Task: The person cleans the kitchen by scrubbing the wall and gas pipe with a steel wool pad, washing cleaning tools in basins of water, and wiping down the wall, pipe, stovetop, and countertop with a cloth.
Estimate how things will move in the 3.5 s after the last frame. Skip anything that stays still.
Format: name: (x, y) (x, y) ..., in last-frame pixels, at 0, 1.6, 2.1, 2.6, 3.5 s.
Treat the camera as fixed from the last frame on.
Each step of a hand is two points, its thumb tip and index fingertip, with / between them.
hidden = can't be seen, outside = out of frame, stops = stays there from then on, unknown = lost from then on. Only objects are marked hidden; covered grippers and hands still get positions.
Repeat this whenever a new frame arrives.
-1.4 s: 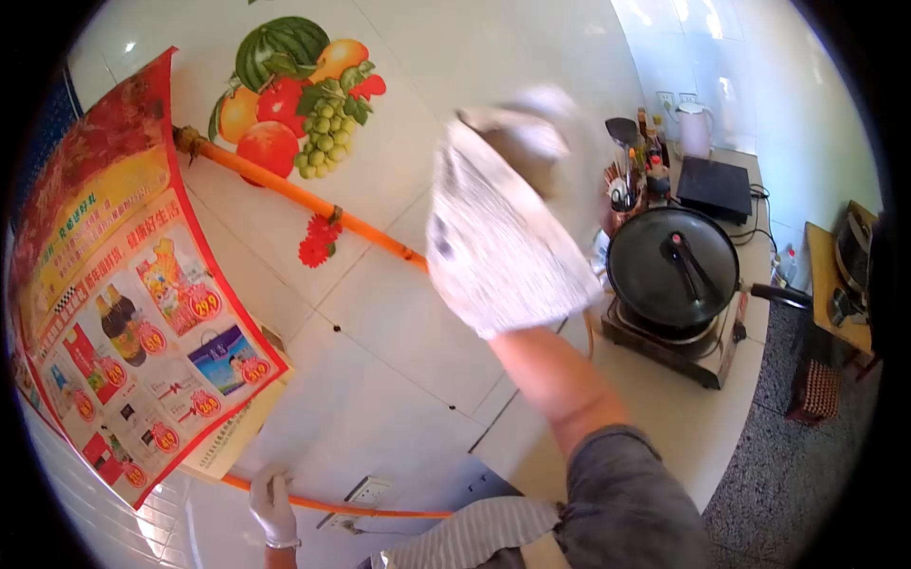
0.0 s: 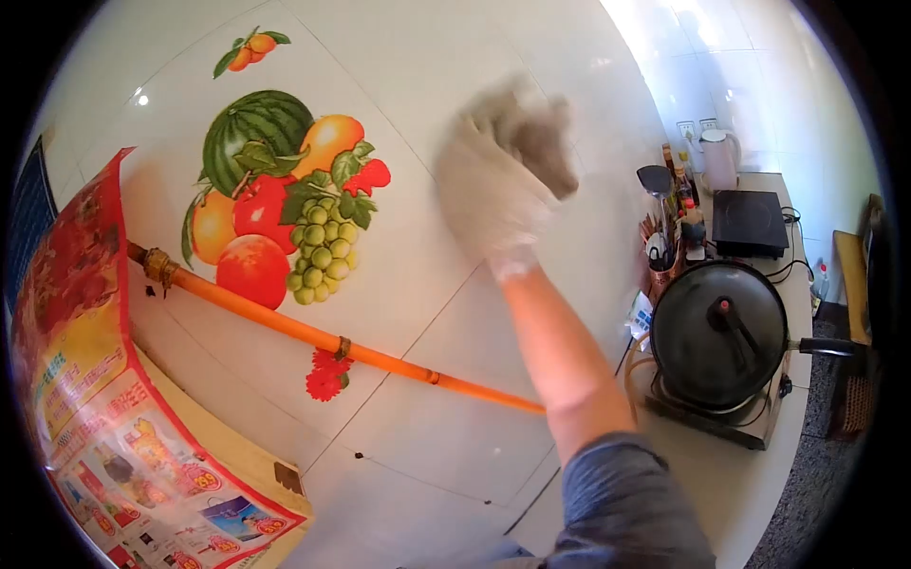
light grey cleaning cloth: (505, 164) hidden hidden (417, 304) (632, 411)

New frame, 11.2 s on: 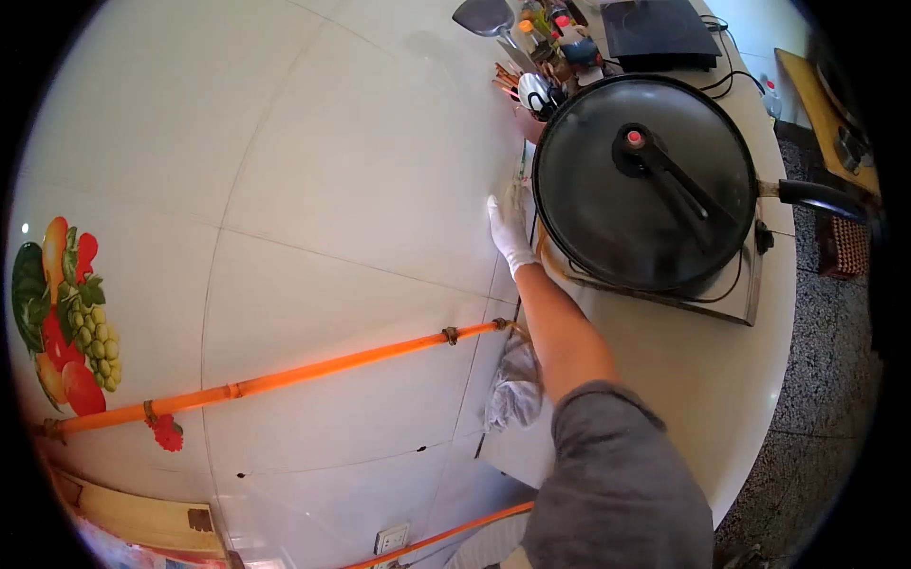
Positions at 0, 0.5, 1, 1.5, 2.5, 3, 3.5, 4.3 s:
light grey cleaning cloth: (514, 384) (514, 384) (514, 384) (510, 385) (416, 296) (420, 309) (496, 233) (563, 437)

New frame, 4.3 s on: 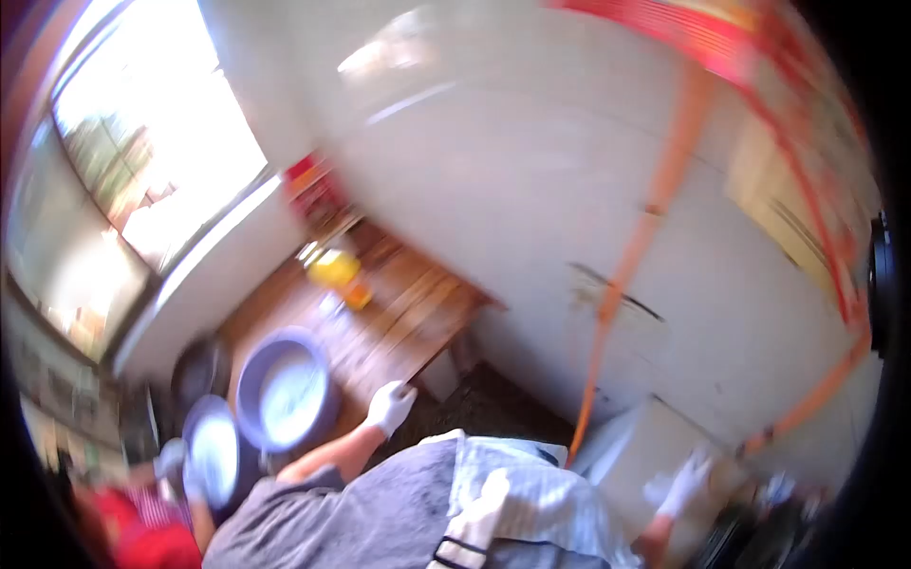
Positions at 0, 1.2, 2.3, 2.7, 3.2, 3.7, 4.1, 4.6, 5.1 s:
light grey cleaning cloth: (666, 486) (647, 478) (648, 487) (648, 487) (648, 487) hidden hidden hidden hidden
left hand: (414, 392)/(409, 395) (290, 449)/(287, 429) (296, 445)/(288, 427) (300, 448)/(295, 433) (309, 411)/(288, 387) (291, 397)/(291, 396) (287, 383)/(288, 373) (274, 396)/(277, 396) (292, 408)/(293, 404)
right hand: (696, 456)/(707, 453) (647, 480)/(659, 470) (519, 546)/(523, 541) (516, 537)/(520, 533) (522, 535)/(532, 537) (432, 436)/(436, 433) (299, 364)/(291, 347) (286, 385)/(284, 380) (309, 387)/(306, 381)

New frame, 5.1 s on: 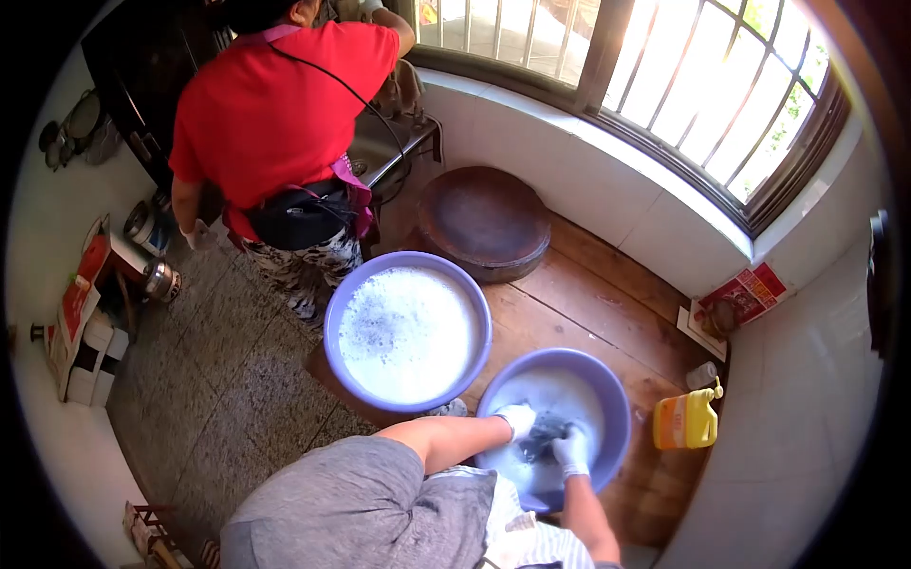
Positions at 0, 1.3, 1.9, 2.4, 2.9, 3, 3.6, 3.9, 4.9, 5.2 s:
steel wool pad: (545, 434) (562, 437) (563, 437) (564, 438) (563, 441) (562, 440) (572, 444) (569, 449) (618, 461) (612, 458)
left hand: (523, 429)/(527, 421) (577, 441)/(575, 450) (562, 467)/(557, 468) (566, 453)/(549, 467) (567, 447)/(550, 465) (566, 450)/(552, 464) (560, 435)/(563, 437) (559, 430)/(562, 434) (559, 395)/(590, 440) (541, 388)/(583, 422)
right hand: (556, 437)/(560, 427) (578, 415)/(570, 421) (580, 405)/(573, 406) (596, 402)/(579, 422) (594, 405)/(580, 423) (593, 405)/(582, 422) (605, 433)/(584, 424) (602, 449)/(582, 444) (628, 469)/(630, 459) (623, 467)/(624, 456)

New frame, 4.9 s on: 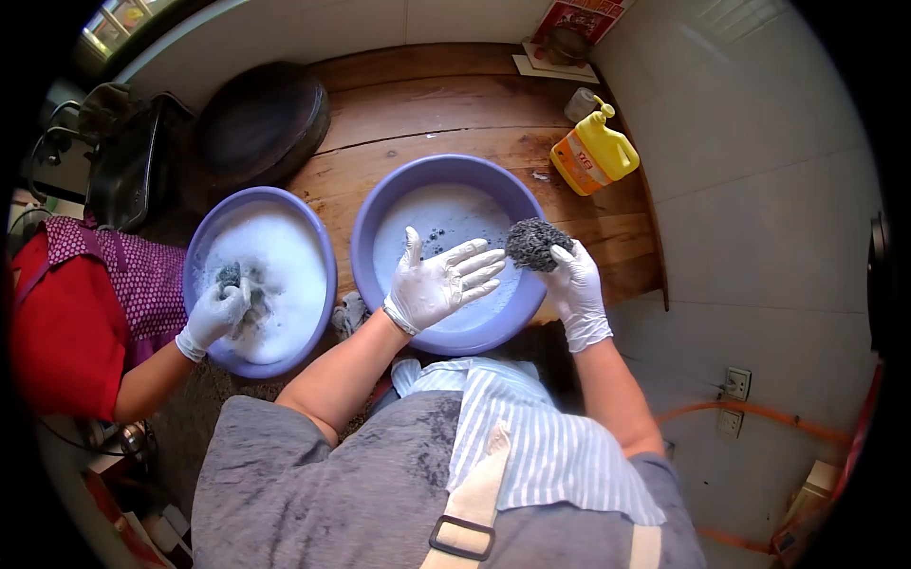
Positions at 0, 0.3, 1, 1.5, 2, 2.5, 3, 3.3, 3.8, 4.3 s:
steel wool pad: (537, 243) (529, 243) (506, 252) (488, 262) (523, 259) (598, 319) (651, 366) (675, 501) (675, 544) (741, 566)
left hand: (409, 224)/(487, 243) (385, 232)/(462, 230) (371, 230)/(442, 227) (383, 222)/(425, 220) (463, 258)/(453, 228) (403, 289)/(396, 253) (573, 304)/(591, 278) (695, 405)/(711, 390) (708, 415)/(715, 406) (716, 439)/(721, 431)
right hand: (555, 246)/(549, 232) (548, 246)/(541, 233) (523, 250)/(516, 239) (504, 258)/(500, 247) (526, 251)/(515, 247) (457, 266)/(452, 256) (658, 364)/(660, 353) (672, 508)/(677, 503) (677, 550)/(675, 548) (742, 561)/(742, 568)

